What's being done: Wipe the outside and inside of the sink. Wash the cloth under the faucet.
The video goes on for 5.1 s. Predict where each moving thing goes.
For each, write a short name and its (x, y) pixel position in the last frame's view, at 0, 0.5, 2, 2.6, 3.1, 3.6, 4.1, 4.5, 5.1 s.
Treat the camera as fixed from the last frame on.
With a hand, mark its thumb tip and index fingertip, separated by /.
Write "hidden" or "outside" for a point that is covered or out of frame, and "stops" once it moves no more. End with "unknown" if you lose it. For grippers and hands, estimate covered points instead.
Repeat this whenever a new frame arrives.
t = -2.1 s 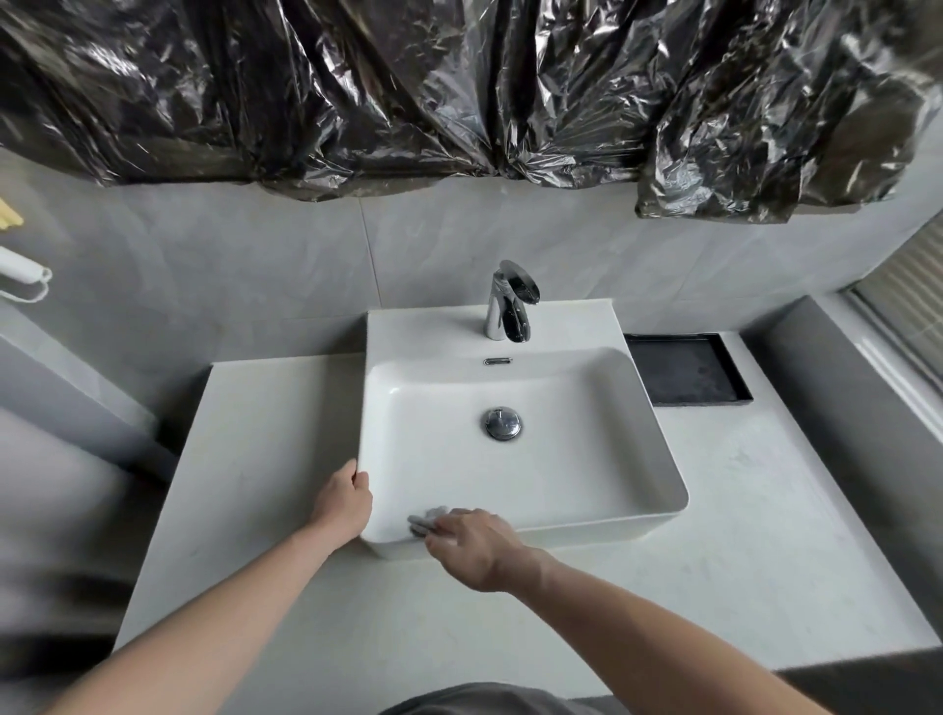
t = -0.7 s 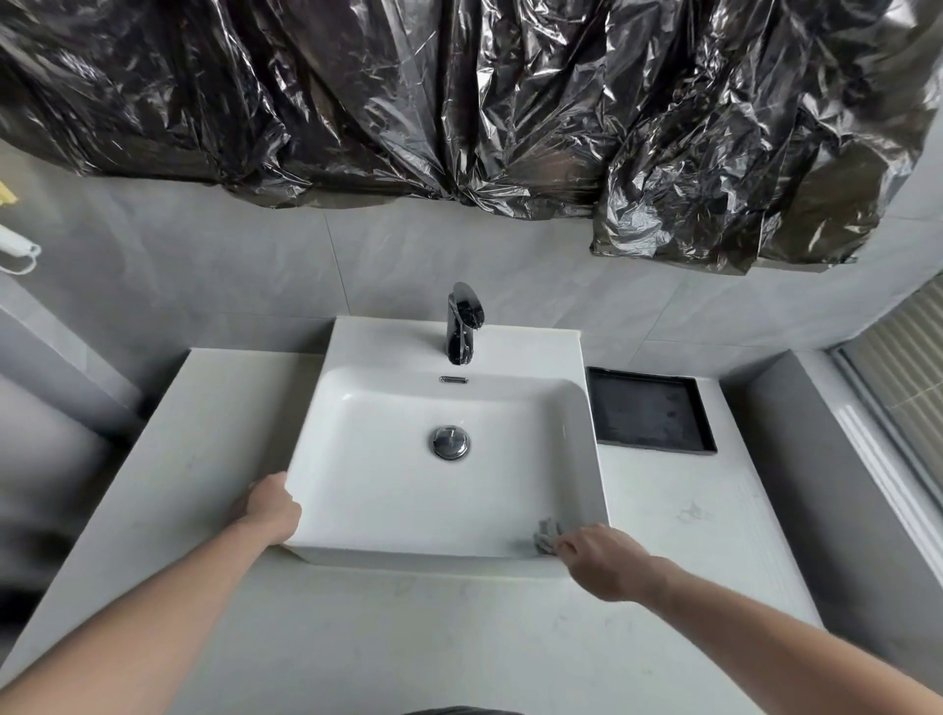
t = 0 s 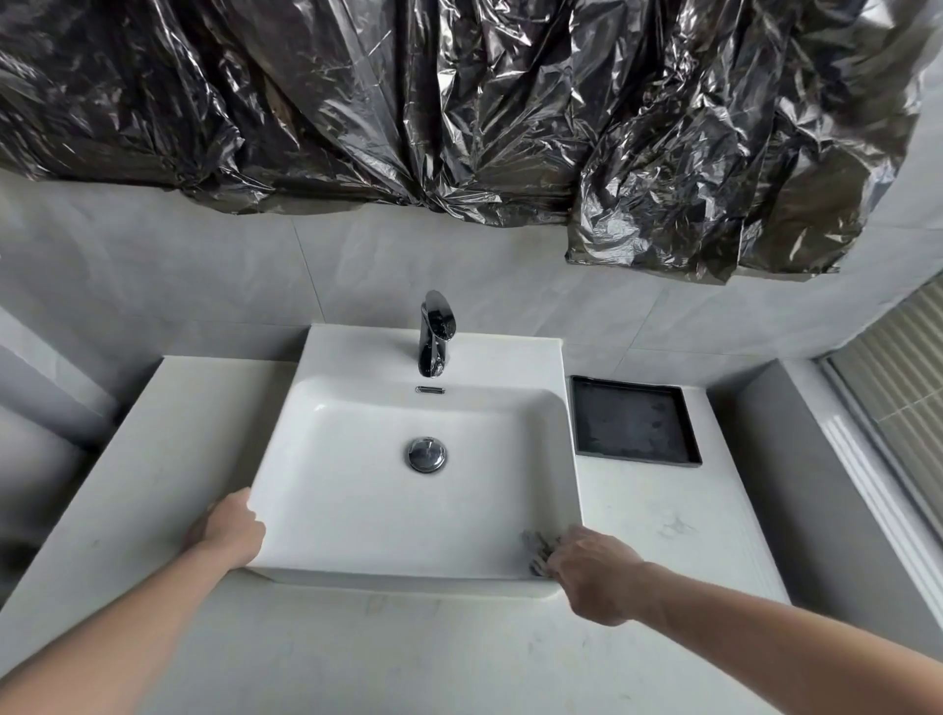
small gray cloth: (539, 551) (547, 412) (550, 364) (424, 307) (424, 313) (404, 356) (409, 401) (413, 399) (480, 431)
left hand: (246, 522)/(257, 512) (244, 526)/(254, 518) (242, 523)/(256, 511) (242, 522)/(261, 506) (242, 522)/(259, 508) (243, 523)/(267, 507) (244, 519)/(263, 501) (252, 528)/(244, 492) (439, 333)/(441, 340)
right hand: (583, 569)/(577, 585) (566, 443)/(550, 428) (566, 405)/(550, 373) (443, 334)/(416, 324) (437, 333)/(413, 328) (431, 372)/(406, 354) (428, 408)/(407, 397) (442, 409)/(406, 391) (501, 420)/(488, 440)

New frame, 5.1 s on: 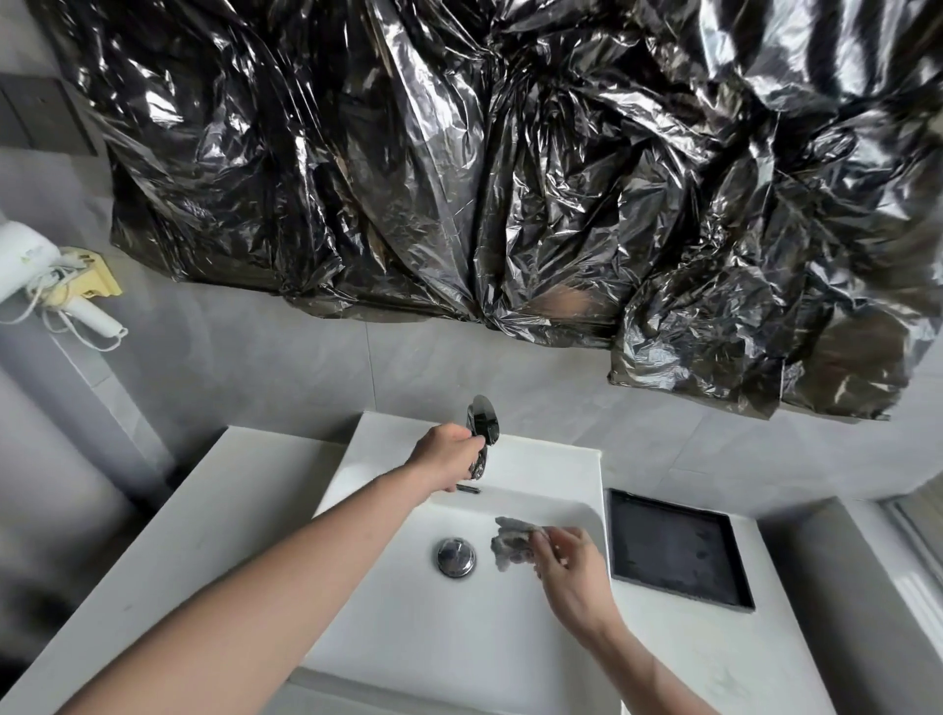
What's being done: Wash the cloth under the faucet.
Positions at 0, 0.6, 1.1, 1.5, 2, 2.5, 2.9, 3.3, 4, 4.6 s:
small gray cloth: (513, 543) (513, 539) (505, 529) (491, 529) (471, 545) (472, 529) (454, 537) (466, 512) (480, 530) (456, 525)
left hand: (483, 440)/(483, 446) (482, 419)/(485, 429) (483, 422)/(487, 427) (482, 420)/(487, 424) (472, 544)/(472, 529) (463, 505)/(445, 507) (467, 488)/(469, 487) (440, 486)/(436, 482) (457, 491)/(453, 502) (425, 524)/(429, 500)
right hand: (535, 533)/(521, 553) (530, 520)/(524, 539) (521, 512)/(514, 535) (513, 519)/(509, 535) (491, 510)/(480, 517) (503, 502)/(500, 513) (465, 521)/(470, 511) (485, 494)/(484, 510) (499, 512)/(511, 535) (463, 492)/(465, 508)

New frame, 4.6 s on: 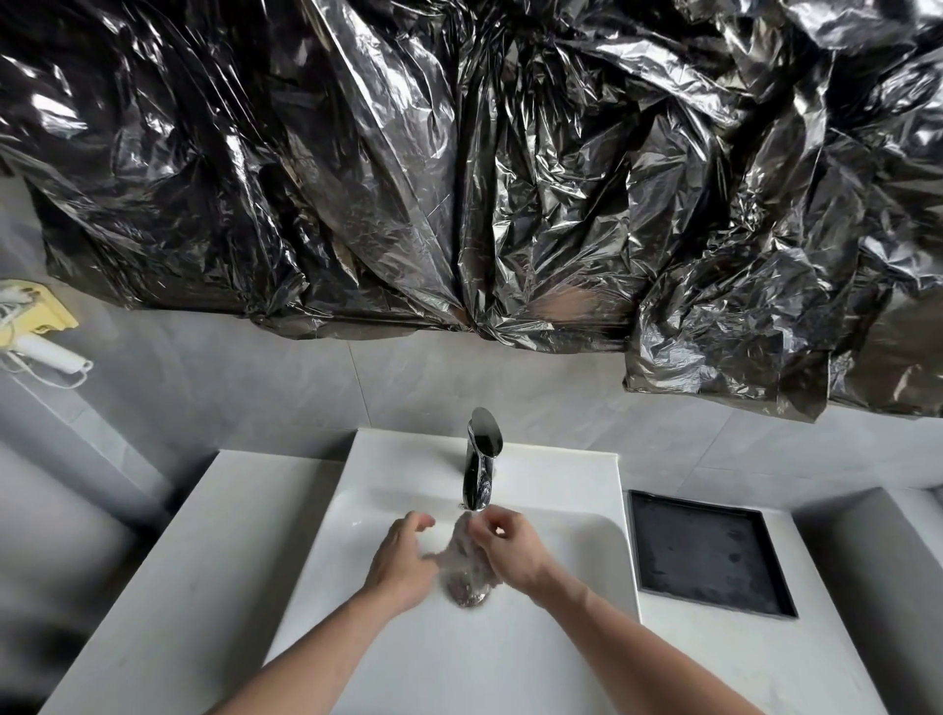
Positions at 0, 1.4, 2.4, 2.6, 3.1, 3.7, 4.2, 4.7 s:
small gray cloth: (464, 562) (474, 538) (466, 524) (465, 533) (474, 545) (471, 533) (470, 532) (472, 546)
left hand: (431, 556)/(433, 528) (464, 526)/(454, 552) (455, 526)/(462, 529) (453, 511)/(456, 534) (460, 567)/(480, 554) (453, 539)/(468, 525) (462, 501)/(442, 532) (452, 570)/(485, 525)
right hand: (470, 522)/(472, 542) (492, 565)/(487, 519) (469, 534)/(479, 526) (477, 546)/(475, 521) (455, 530)/(465, 552) (476, 577)/(476, 534) (453, 561)/(462, 547) (457, 588)/(471, 567)

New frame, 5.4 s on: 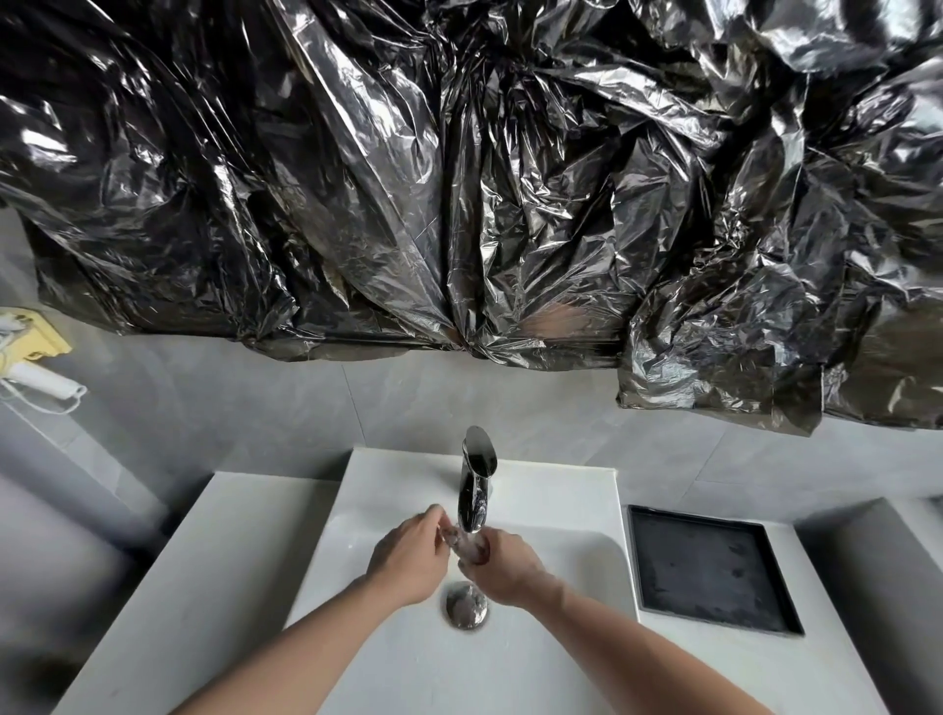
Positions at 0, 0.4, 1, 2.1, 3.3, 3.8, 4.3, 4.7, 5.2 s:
small gray cloth: (466, 545) (471, 550) (492, 573) hidden hidden (540, 540) (508, 565) (514, 584) (507, 640)
left hand: (442, 539)/(446, 528) (457, 501)/(496, 448) (457, 535)/(501, 481) (458, 583)/(469, 580) (499, 600)/(498, 579) (492, 587)/(541, 520) (470, 550)/(483, 551) (507, 624)/(506, 623) (527, 685)/(506, 654)
right hand: (466, 560)/(480, 561) (457, 561)/(475, 572) (476, 613)/(495, 596) (521, 584)/(509, 595) (523, 552)/(512, 551) (516, 595)/(548, 572) (530, 579)/(529, 593) (538, 581)/(524, 585) (523, 651)/(509, 601)

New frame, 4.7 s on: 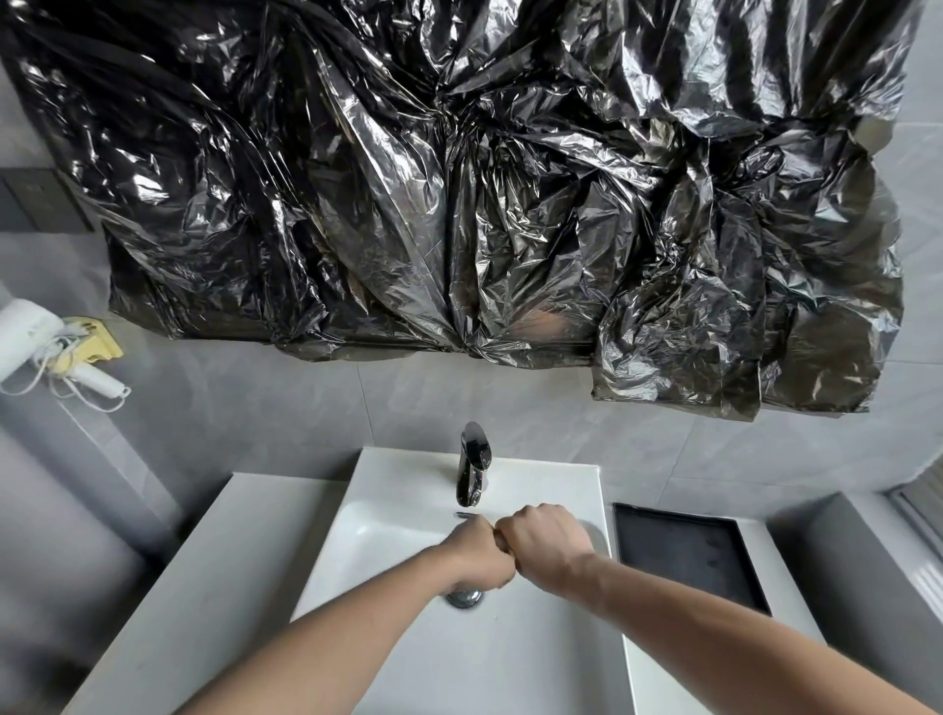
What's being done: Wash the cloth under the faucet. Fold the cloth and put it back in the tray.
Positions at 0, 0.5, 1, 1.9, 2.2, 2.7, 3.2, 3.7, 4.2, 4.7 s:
small gray cloth: (502, 541) (496, 581) (487, 636) outside outside outside outside outside outside outside
left hand: (496, 570)/(495, 569) (511, 607)/(494, 589) (450, 640)/(438, 640) outside outside outside outside outside outside outside
right hand: (523, 540)/(511, 546) (509, 593)/(498, 554) (529, 613)/(521, 652) outside outside outside outside outside outside outside

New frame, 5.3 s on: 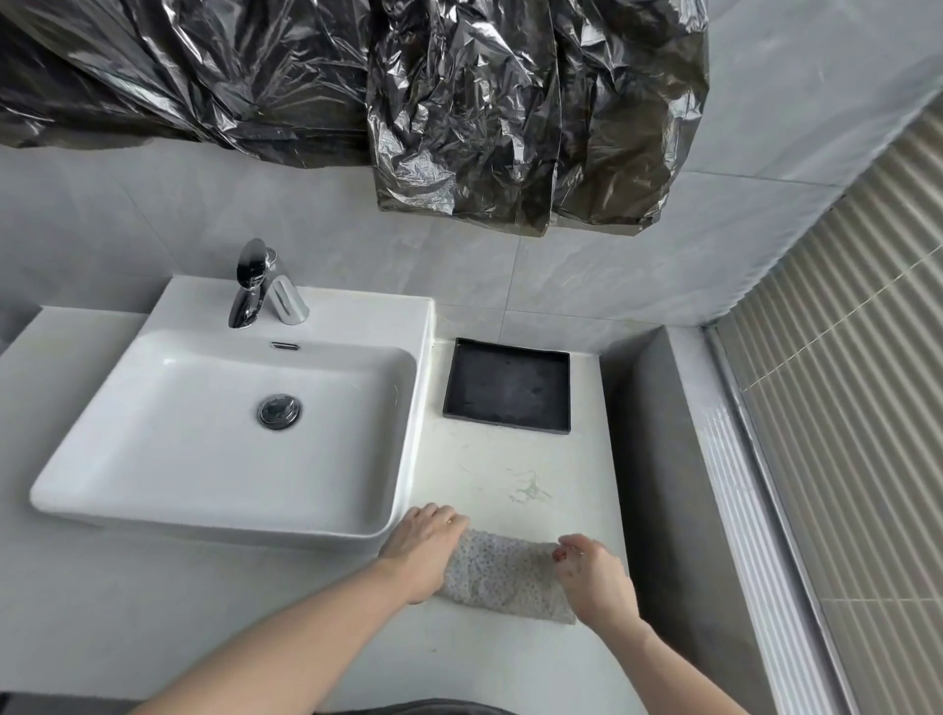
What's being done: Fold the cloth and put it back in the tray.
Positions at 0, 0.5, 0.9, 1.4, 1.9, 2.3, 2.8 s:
small gray cloth: (505, 575) (489, 566) (446, 560) (450, 557) (486, 515) (499, 426) (498, 377)
left hand: (431, 548)/(463, 523) (422, 598)/(449, 575) (412, 595)/(428, 575) (429, 582)/(413, 553) (454, 506)/(460, 524) (480, 428)/(481, 427) (476, 395)/(475, 363)
right hand: (561, 566)/(558, 544) (558, 582)/(558, 591) (463, 550)/(462, 546) (475, 561)/(498, 553) (493, 508)/(486, 506) (524, 419)/(515, 416) (526, 385)/(526, 373)

